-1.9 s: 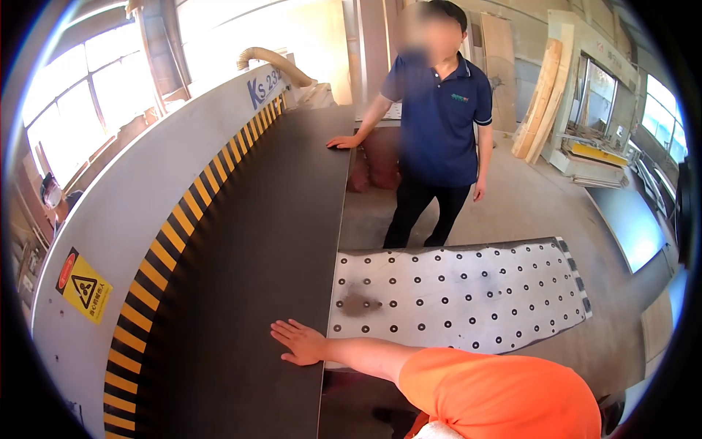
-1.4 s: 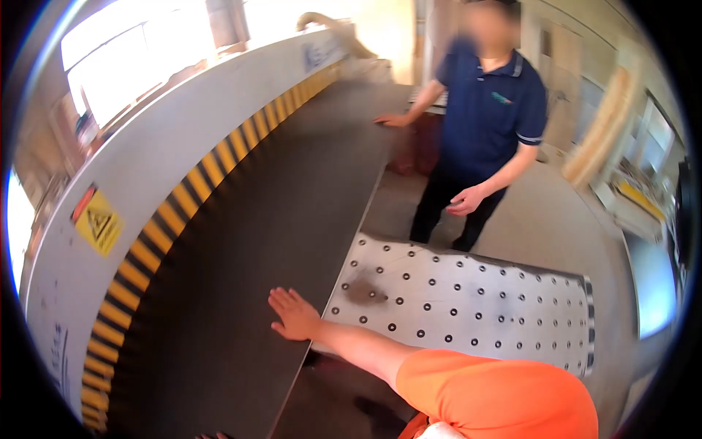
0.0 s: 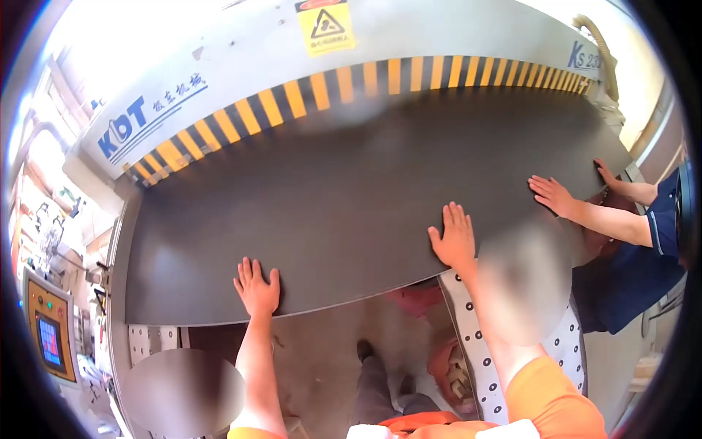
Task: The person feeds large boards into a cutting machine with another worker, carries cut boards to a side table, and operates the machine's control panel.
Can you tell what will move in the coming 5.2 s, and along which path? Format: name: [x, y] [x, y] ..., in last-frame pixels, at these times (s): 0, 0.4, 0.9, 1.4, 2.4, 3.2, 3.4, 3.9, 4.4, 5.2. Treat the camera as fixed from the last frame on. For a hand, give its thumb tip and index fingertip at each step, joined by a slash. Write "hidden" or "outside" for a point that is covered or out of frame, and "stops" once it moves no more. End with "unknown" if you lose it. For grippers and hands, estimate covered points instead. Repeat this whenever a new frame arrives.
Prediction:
large dark laminated board: [356, 195] [356, 195] [356, 195] [356, 195] [344, 193] [310, 152] [311, 143] [312, 120] [317, 106] [282, 118]
left hand: [273, 272]/[254, 262] [273, 271]/[254, 262] [274, 272]/[253, 261] [274, 280]/[252, 269] [284, 280]/[263, 265] [274, 177]/[254, 172] [273, 168]/[253, 162] [272, 139]/[255, 137] [272, 126]/[263, 124] [269, 120]/[266, 124]

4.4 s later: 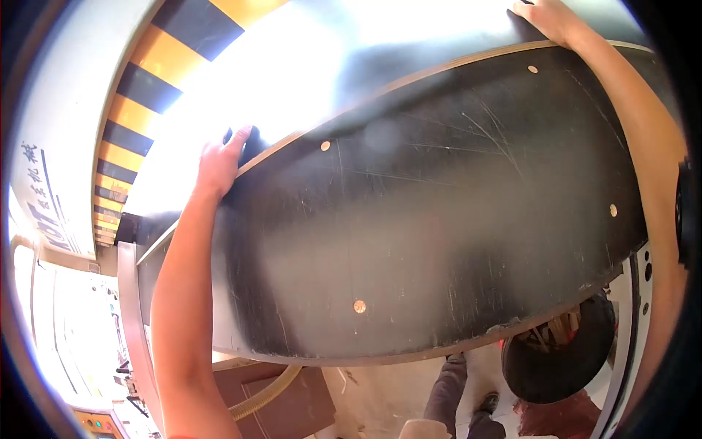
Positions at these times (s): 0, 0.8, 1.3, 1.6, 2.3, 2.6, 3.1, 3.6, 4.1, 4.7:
large dark laminated board: [367, 38] [278, 90] [294, 64] [235, 93] [172, 180] [151, 190] [95, 244] stops
left hand: [248, 127]/[233, 124] [234, 115]/[236, 123] [233, 118]/[234, 126] [240, 120]/[239, 131] [111, 407]/[104, 406] unknown
right hand: [516, 15]/[514, 10] outside [509, 22]/[552, 9] [300, 128]/[376, 76] [343, 84]/[412, 80] [334, 88]/[398, 86] [286, 116]/[358, 84] [296, 116]/[383, 66] [299, 111]/[384, 73] [284, 196]/[328, 133]

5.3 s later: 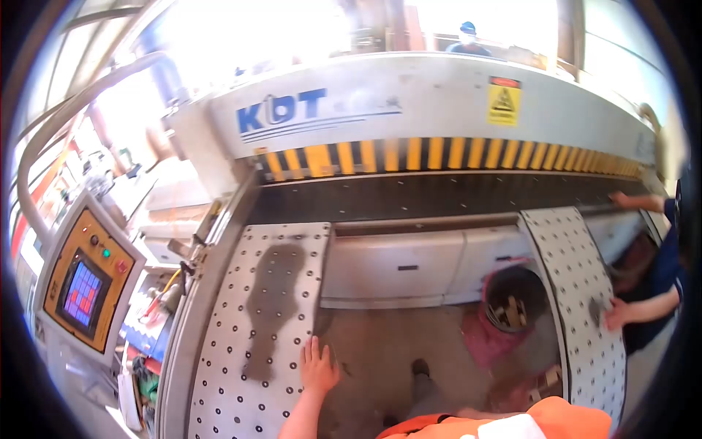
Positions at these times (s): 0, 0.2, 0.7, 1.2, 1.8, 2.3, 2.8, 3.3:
left hand: [336, 365]/[328, 347] [367, 430]/[360, 418] outside outside outside outside unknown
right hand: [451, 416]/[449, 411] [469, 421]/[471, 418] [514, 398]/[516, 386] [556, 385]/[555, 377] stops

